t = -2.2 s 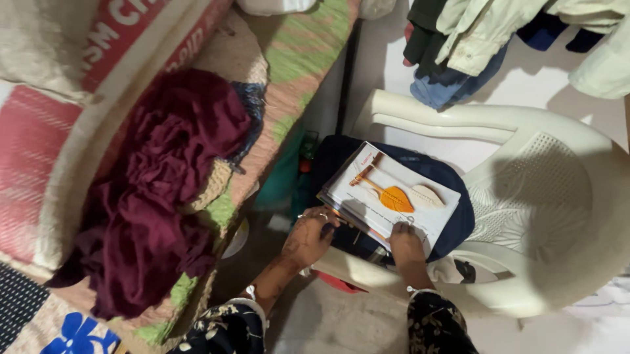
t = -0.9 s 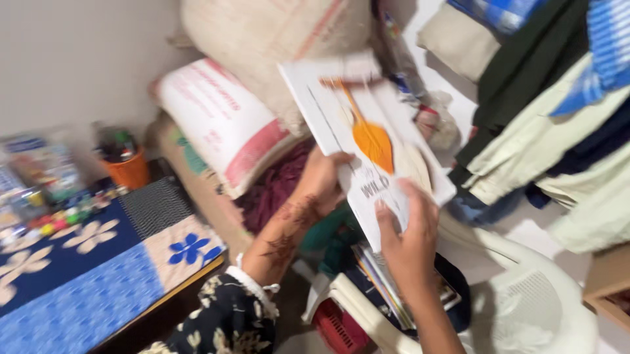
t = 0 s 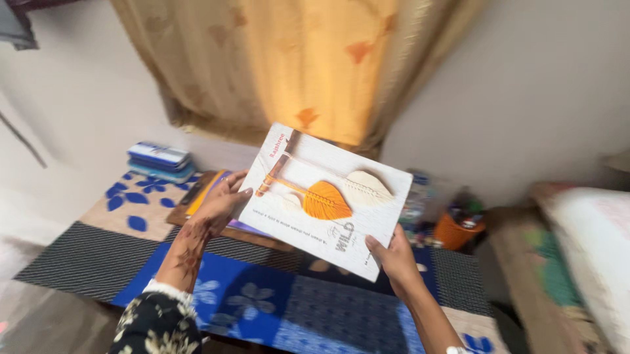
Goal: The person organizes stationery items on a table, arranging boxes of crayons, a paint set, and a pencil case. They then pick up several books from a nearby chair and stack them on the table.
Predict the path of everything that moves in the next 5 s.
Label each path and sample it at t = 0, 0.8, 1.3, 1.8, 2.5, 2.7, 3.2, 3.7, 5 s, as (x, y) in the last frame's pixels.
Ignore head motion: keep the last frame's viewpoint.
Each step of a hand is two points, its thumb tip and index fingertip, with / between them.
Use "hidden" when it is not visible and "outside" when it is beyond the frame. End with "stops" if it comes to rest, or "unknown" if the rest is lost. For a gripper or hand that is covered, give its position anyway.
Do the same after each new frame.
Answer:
white notebook with orange leaf cover: (325, 200) (259, 215) (261, 203) (261, 203) hidden hidden hidden hidden hidden
notebook with colorful motorcycle cover: outside outside outside outside outside outside outside outside (257, 201)
left hand: (251, 190)/(255, 176) (216, 215)/(211, 207) (251, 195)/(253, 185) outside outside outside outside (616, 214)/(604, 231) (228, 216)/(216, 199)
right hand: (367, 239)/(375, 225) (294, 235)/(302, 225) (300, 222)/(305, 211) outside outside outside outside outside (292, 237)/(303, 226)

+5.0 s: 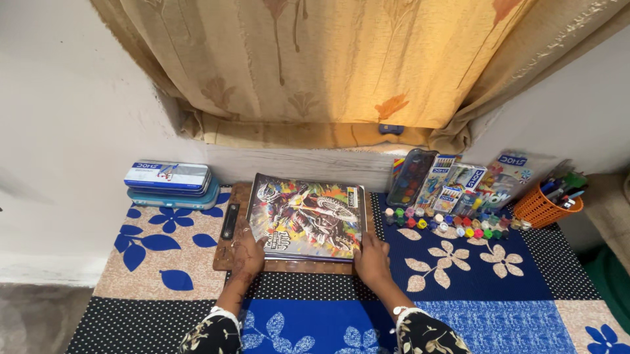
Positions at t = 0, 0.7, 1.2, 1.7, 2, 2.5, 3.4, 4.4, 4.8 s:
notebook with colorful motorcycle cover: (307, 218) (344, 251) (344, 251) (344, 251) (344, 251) (344, 251) (344, 251) hidden hidden
white notebook with orange leaf cover: outside outside outside outside outside outside (405, 197) (349, 227) (349, 227)
left hand: (265, 238)/(243, 217) (435, 243)/(443, 204) outside outside outside outside (329, 201)/(312, 180) (364, 204)/(354, 178) outside
right hand: (357, 253)/(365, 235) (565, 314)/(573, 299) outside outside outside outside (454, 227)/(450, 200) (424, 242)/(433, 214) outside

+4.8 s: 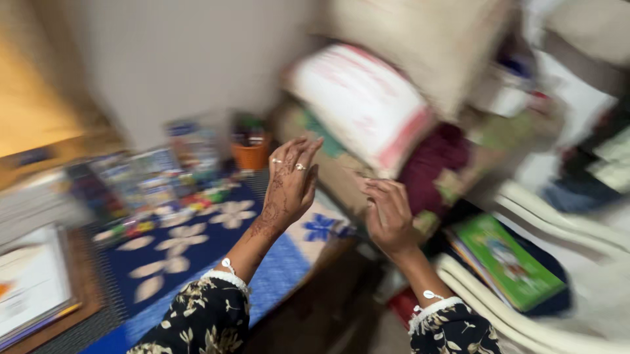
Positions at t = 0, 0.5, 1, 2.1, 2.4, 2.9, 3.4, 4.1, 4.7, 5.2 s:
green MEOW cat notebook: (504, 262) (504, 262) (483, 275) (206, 148) outside outside outside stops
purple and yellow sunset notebook: hidden hidden hidden hidden hidden hidden hidden (490, 258) (478, 258) (491, 125)
left hand: (314, 172)/(320, 140) (506, 225)/(519, 203) (475, 243)/(479, 228) (130, 135)/(145, 112) outside outside (73, 252)/(68, 231) (469, 214)/(484, 213) (458, 218)/(464, 215) (453, 86)/(470, 103)
right hand: (372, 199)/(366, 188) (505, 284)/(519, 264) (481, 315)/(487, 305) (328, 194)/(315, 171) (132, 228)/(135, 205) (90, 281)/(94, 251) (99, 273)/(95, 241) (469, 276)/(483, 268) (472, 289)/(470, 282) (501, 190)/(495, 166)

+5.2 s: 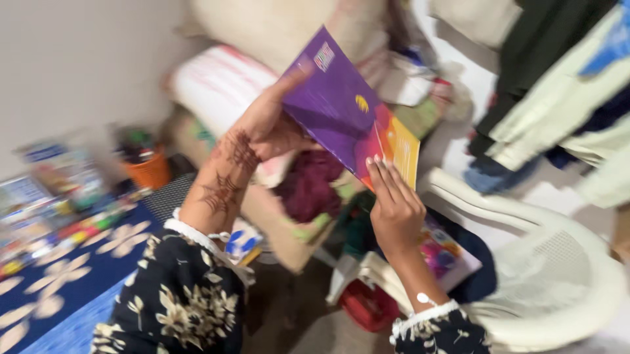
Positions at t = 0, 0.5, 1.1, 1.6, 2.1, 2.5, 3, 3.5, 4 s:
purple and yellow sunset notebook: (349, 113) outside outside outside outside stops
purple notebook with smiling cubes: (443, 254) (443, 254) (443, 254) (443, 254) (443, 254) (443, 254) (443, 254) (419, 244) (425, 224)
left hand: (293, 71)/(331, 87) outside outside outside outside (186, 205)/(197, 198) (385, 208)/(394, 202) (367, 212)/(375, 207) (399, 190)/(391, 194)
right hand: (386, 184)/(372, 158) (52, 191)/(68, 147) outside outside outside (338, 222)/(338, 209) (414, 284)/(428, 265) (418, 292)/(423, 274) (450, 249)/(447, 243)

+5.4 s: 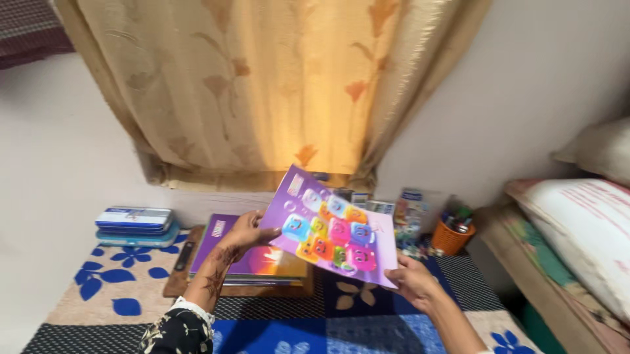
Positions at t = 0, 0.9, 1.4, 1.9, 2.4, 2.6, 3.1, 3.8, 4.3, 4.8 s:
purple notebook with smiling cubes: (330, 228) (251, 245) (259, 248) stops
purple notebook with smiling cubes: outside outside outside outside outside outside outside outside (622, 197) (305, 214)
left hand: (279, 228)/(279, 216) (201, 257)/(199, 253) (343, 214)/(349, 204) outside outside outside outside outside (541, 206)/(549, 198) (257, 232)/(254, 222)
right hand: (387, 271)/(382, 257) (282, 279)/(303, 253) (405, 272)/(406, 253) outside outside outside outside outside outside (353, 245)/(354, 230)

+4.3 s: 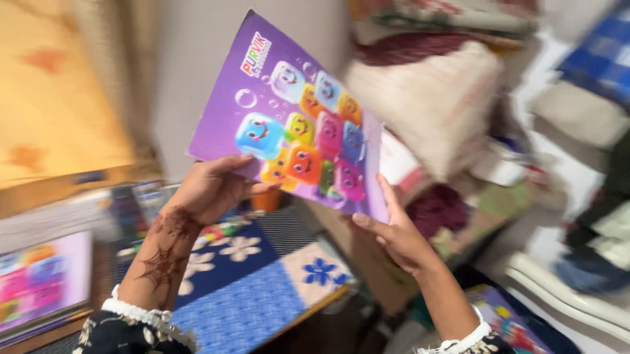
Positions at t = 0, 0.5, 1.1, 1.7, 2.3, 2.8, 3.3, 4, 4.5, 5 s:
purple notebook with smiling cubes: (295, 128) (5, 254) outside outside stops
lavender notebook with colorful splash art: (507, 323) (507, 323) (507, 323) (507, 323) (507, 323) (507, 323) (498, 311) (530, 177) (227, 195) outside
left hand: (246, 156)/(261, 144) outside outside (67, 276)/(50, 254) (454, 272)/(468, 267) (462, 301)/(471, 297) (451, 289)/(458, 286) (448, 132)/(498, 152) (149, 190)/(185, 171) outside
right hand: (357, 216)/(377, 173) (122, 258)/(128, 237) (83, 317)/(108, 286) (168, 289)/(170, 275) (512, 340)/(512, 337) outside outside (570, 265)/(567, 249) (344, 230)/(344, 209) (110, 281)/(117, 266)

